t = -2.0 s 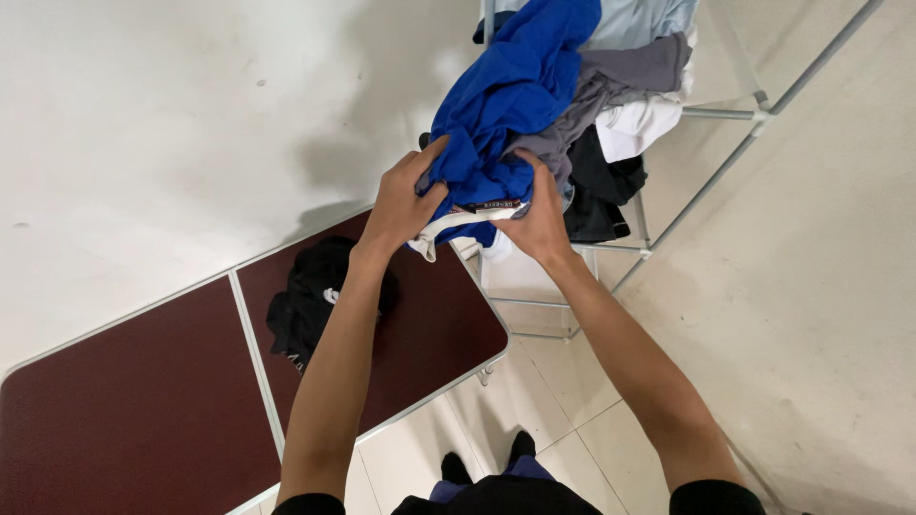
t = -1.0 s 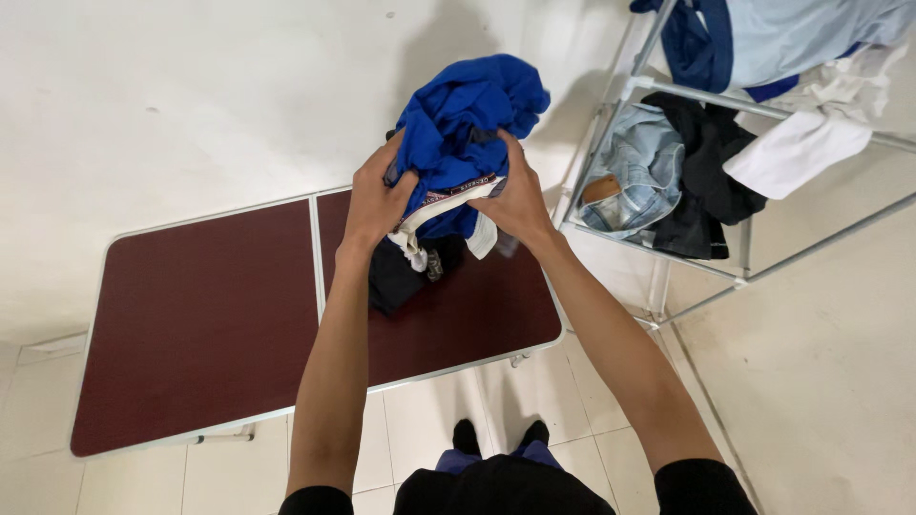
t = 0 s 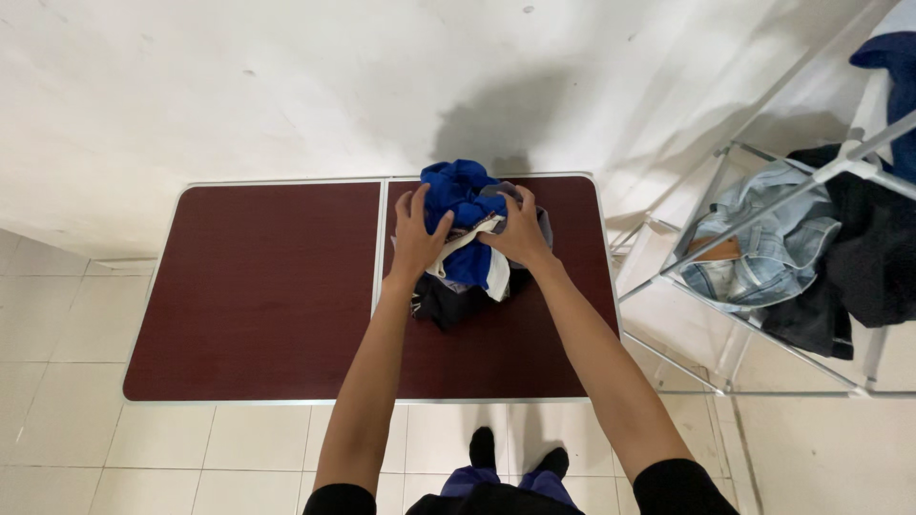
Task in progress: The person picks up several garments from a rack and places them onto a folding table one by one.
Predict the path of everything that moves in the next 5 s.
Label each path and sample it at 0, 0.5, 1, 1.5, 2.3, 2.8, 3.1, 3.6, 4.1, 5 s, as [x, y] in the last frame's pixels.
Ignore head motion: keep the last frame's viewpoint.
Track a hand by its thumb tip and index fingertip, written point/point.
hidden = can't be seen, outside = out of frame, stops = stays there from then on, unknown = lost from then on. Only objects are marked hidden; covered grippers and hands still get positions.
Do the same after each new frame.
bundle of light blue and cream-orange garments: [895, 79] [895, 79] [895, 79] [895, 79] [895, 79] [895, 79] [895, 79] [895, 79] [895, 79] outside
left hand: [450, 216]/[425, 184] [468, 251]/[451, 214] [469, 294]/[448, 243] [472, 296]/[450, 247] [535, 260]/[534, 247] [723, 262]/[736, 246] [889, 267]/outside outside outside outside
right hand: [479, 237]/[501, 188] [474, 249]/[481, 206] [469, 287]/[482, 237] [474, 287]/[487, 241] [562, 255]/[580, 227] [730, 248]/[731, 237] [906, 253]/[915, 237] outside outside outside

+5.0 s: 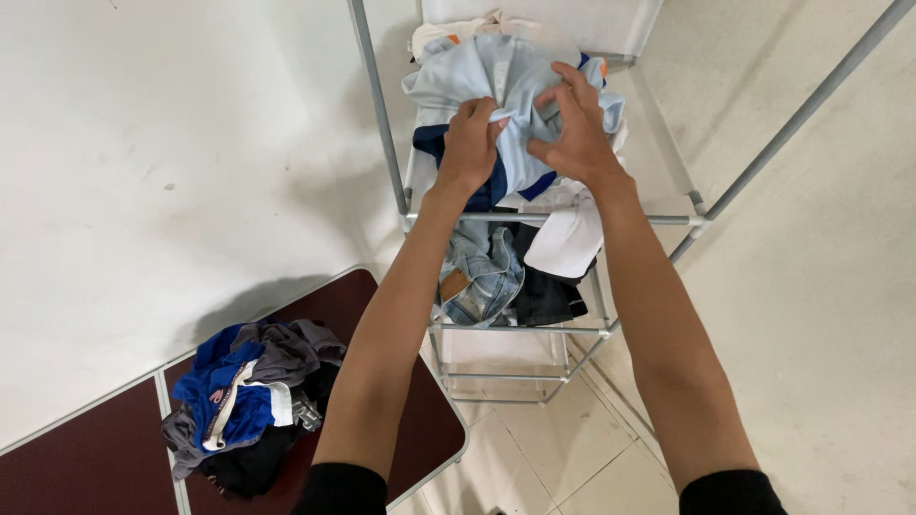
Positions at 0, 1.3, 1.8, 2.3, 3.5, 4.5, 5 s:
bundle of light blue and cream-orange garments: [510, 103] [573, 103] [557, 120] [548, 137] [544, 144] [532, 141] [525, 143]
left hand: [504, 118]/[497, 108] [554, 131]/[542, 103] [572, 183]/[556, 73] [535, 192]/[538, 159] [511, 196]/[519, 141] [501, 182]/[507, 103] [501, 181]/[503, 141]
right hand: [533, 144]/[545, 106] [573, 147]/[621, 68] [560, 178]/[557, 138] [572, 186]/[551, 145] [542, 137]/[584, 87] [520, 195]/[550, 119] [534, 193]/[540, 139]

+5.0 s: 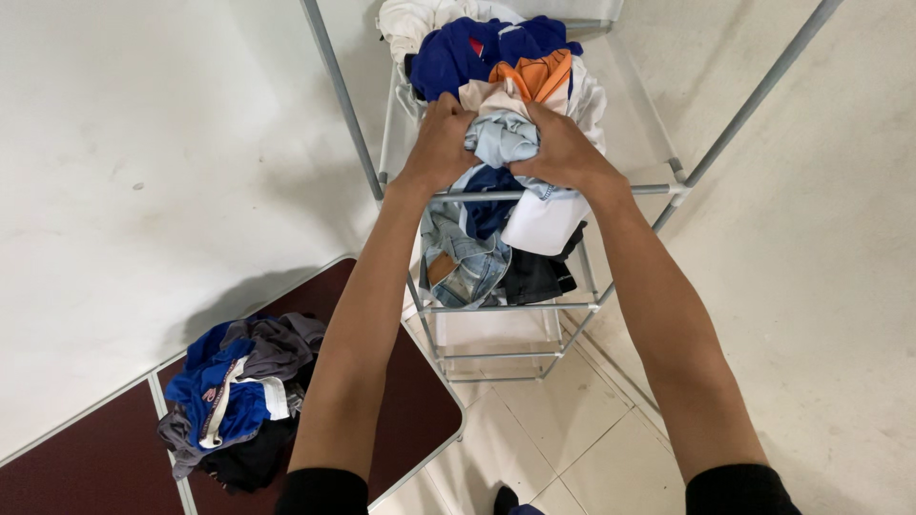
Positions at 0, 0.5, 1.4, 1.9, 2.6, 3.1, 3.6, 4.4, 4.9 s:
bundle of light blue and cream-orange garments: [505, 122] [500, 108] [507, 82] [500, 125] [473, 177] [398, 182] [281, 231] [214, 343] [231, 356]
left hand: [481, 163]/[479, 121] [480, 153]/[471, 98] [501, 110]/[478, 56] [487, 173]/[474, 104] [460, 225]/[449, 159] [391, 228]/[366, 166] [283, 271]/[247, 219] [219, 377]/[183, 349] [264, 398]/[231, 379]
right hand: [514, 172]/[517, 116] [509, 159]/[529, 96] [505, 120]/[531, 69] [500, 166]/[519, 103] [474, 217]/[489, 165] [401, 216]/[412, 164] [297, 260]/[297, 205] [227, 368]/[219, 322] [266, 395]/[242, 367]

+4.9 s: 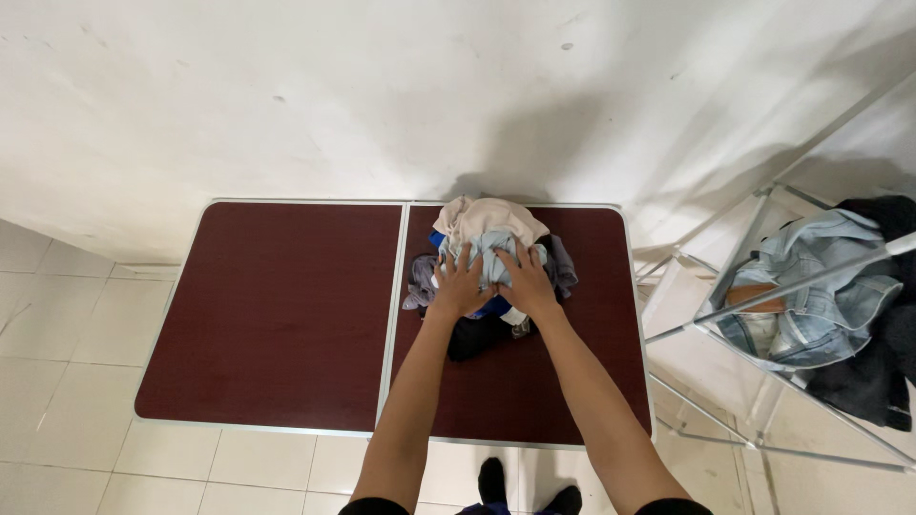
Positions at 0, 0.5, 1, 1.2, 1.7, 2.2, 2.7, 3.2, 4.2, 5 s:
left hand: [495, 291]/[481, 252] [497, 300]/[484, 260] [496, 301]/[485, 261] [513, 291]/[505, 254] [620, 282]/[631, 263] [857, 311]/[901, 292] outside outside outside outside
right hand: [498, 289]/[497, 250] [501, 294]/[500, 257] [504, 294]/[506, 255] [519, 289]/[528, 252] [631, 279]/[649, 257] [871, 316]/[900, 299] outside outside outside outside

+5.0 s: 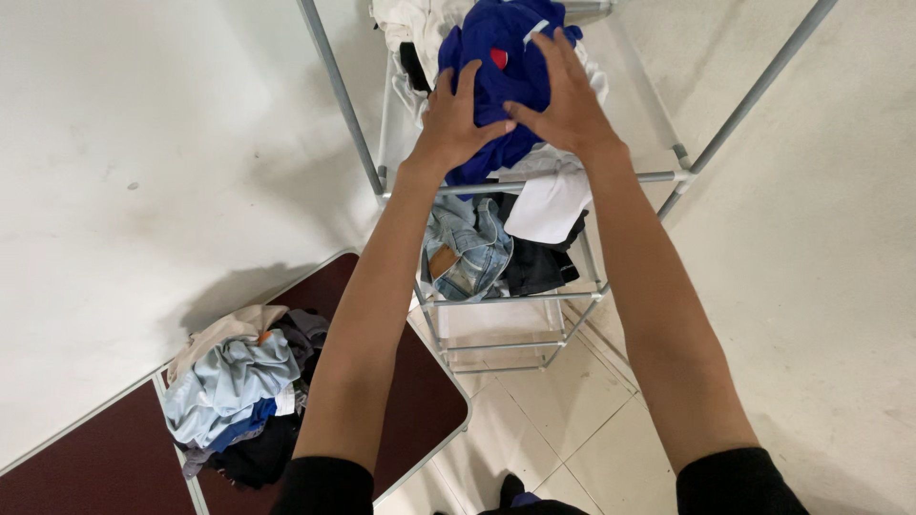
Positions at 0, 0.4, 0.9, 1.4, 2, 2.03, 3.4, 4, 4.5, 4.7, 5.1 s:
dark royal blue shirt: [504, 79] [504, 76] [506, 84] [522, 106] [514, 113] [513, 112] [488, 106] [402, 191] [281, 305] [254, 334] [232, 375]
left hand: [511, 130]/[475, 58] [487, 146]/[475, 103] [500, 141]/[456, 65] [521, 160]/[486, 73] [490, 170]/[471, 99] [489, 168]/[472, 100] [468, 124]/[451, 96] [356, 234]/[345, 204] [256, 314]/[230, 280] [227, 346]/[195, 312] [219, 372]/[174, 349]
right hand: [513, 108]/[540, 34] [495, 136]/[538, 61] [523, 115]/[535, 78] [541, 103]/[560, 61] [512, 158]/[526, 61] [511, 156]/[526, 61] [495, 122]/[512, 85] [382, 229]/[397, 206] [277, 301]/[280, 281] [243, 327]/[245, 306] [225, 371]/[217, 352]

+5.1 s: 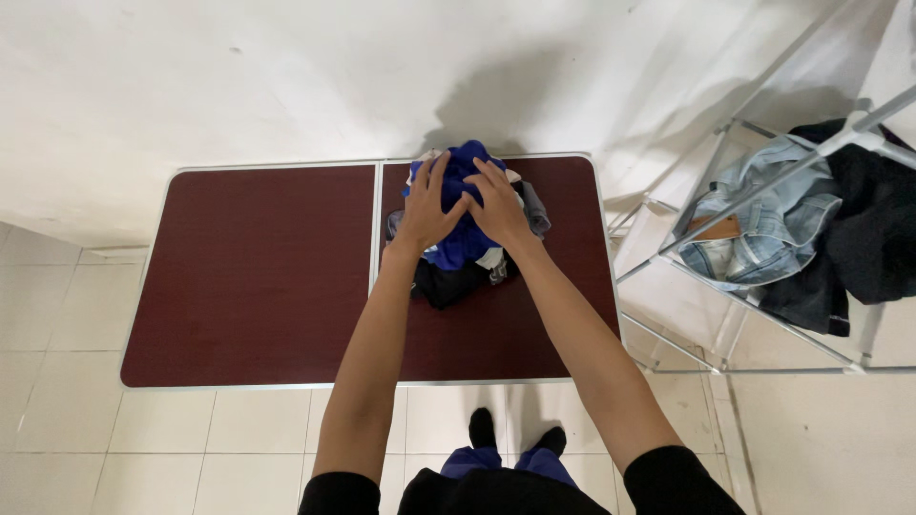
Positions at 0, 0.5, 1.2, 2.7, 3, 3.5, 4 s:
left hand: [467, 200]/[447, 153] [467, 243]/[461, 214] [489, 223]/[486, 190] outside outside outside outside
right hand: [463, 198]/[467, 176] [470, 251]/[476, 208] [510, 225]/[521, 193] outside outside outside outside

